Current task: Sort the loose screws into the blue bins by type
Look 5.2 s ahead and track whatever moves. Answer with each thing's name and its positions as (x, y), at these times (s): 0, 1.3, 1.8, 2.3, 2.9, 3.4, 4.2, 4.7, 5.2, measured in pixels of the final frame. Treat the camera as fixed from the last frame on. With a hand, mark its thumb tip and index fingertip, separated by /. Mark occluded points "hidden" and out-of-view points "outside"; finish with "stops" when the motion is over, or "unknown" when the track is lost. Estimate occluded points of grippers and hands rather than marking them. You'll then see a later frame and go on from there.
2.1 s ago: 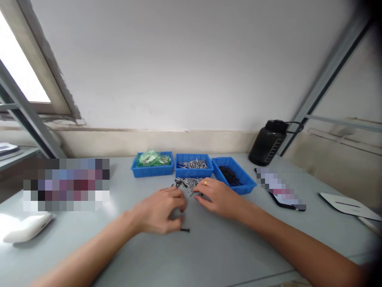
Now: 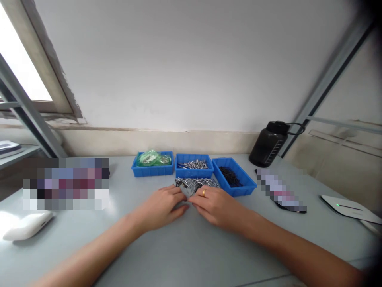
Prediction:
left hand: (187, 206)/(184, 208) (188, 197)/(190, 197) (189, 198)/(189, 200) (188, 200)/(189, 198) (189, 200)/(189, 201) (187, 195)/(189, 194) (189, 201)/(189, 203) (187, 196)/(189, 195) (189, 204)/(192, 202)
right hand: (197, 205)/(193, 207) (195, 199)/(196, 201) (197, 199)/(192, 199) (195, 201)/(197, 205) (197, 200)/(193, 199) (198, 195)/(193, 194) (197, 201)/(193, 200) (197, 197)/(194, 196) (196, 201)/(194, 202)

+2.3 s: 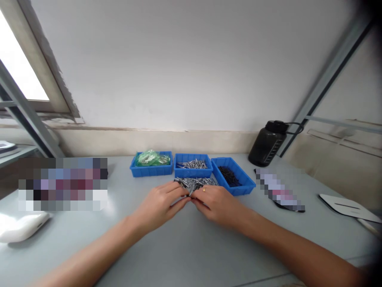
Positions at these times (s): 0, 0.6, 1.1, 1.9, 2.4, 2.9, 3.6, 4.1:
right hand: (194, 201)/(196, 204) (196, 199)/(191, 198) (197, 194)/(192, 193) (196, 200)/(192, 199) (195, 196)/(193, 196) (194, 201)/(192, 201) (200, 197)/(196, 196) (195, 204)/(191, 199)

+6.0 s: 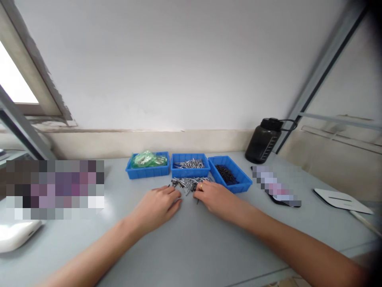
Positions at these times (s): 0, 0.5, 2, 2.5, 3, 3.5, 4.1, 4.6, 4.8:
left hand: (179, 199)/(177, 201) (180, 199)/(179, 200) (180, 195)/(182, 197) (182, 200)/(180, 205) (181, 194)/(184, 194) (184, 200)/(189, 198) (176, 200)/(178, 199) (184, 197)/(185, 197) (184, 197)/(185, 198)
right hand: (203, 195)/(199, 200) (198, 196)/(193, 198) (191, 194)/(189, 196) (195, 196)/(188, 197) (195, 191)/(191, 191) (189, 199)/(194, 203) (192, 201)/(183, 199) (192, 196)/(186, 193) (191, 196)/(187, 195)

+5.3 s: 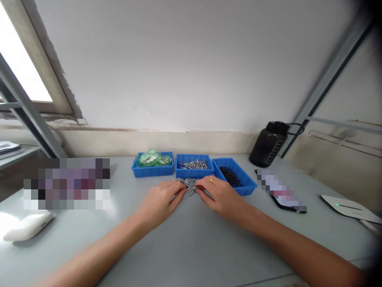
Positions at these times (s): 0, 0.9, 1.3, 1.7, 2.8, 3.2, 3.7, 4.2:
left hand: (184, 191)/(186, 194) (184, 191)/(186, 194) (186, 196)/(188, 201) (185, 194)/(189, 195) (185, 195)/(188, 197) (186, 193)/(187, 196) (185, 190)/(186, 186) (179, 195)/(175, 199)
right hand: (199, 192)/(195, 190) (198, 199)/(193, 199) (198, 202)/(194, 203) (196, 208)/(193, 207) (199, 200)/(193, 200) (197, 203)/(195, 204) (198, 205)/(194, 204) (199, 206)/(197, 207)

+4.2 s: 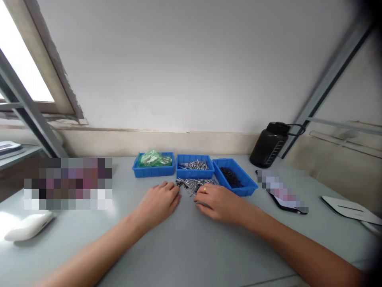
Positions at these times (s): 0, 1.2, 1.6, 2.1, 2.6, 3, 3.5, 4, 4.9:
left hand: (180, 196)/(176, 199) (179, 197)/(176, 198) (179, 198)/(176, 198) (179, 197)/(177, 198) (180, 194)/(179, 199) (186, 198)/(188, 200) (188, 202)/(180, 207) (186, 225)/(171, 240) (178, 285)/(182, 237)
right hand: (199, 206)/(198, 207) (201, 204)/(197, 202) (203, 187)/(199, 173) (201, 200)/(197, 202) (199, 204)/(197, 206) (199, 206)/(197, 207) stops

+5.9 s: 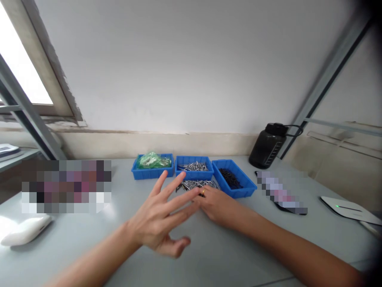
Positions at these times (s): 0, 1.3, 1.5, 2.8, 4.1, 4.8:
left hand: (185, 230)/(201, 205) (179, 196)/(180, 178) (180, 198)/(183, 182) (182, 205)/(186, 196) (189, 209)/(189, 215) (190, 201)/(189, 207)

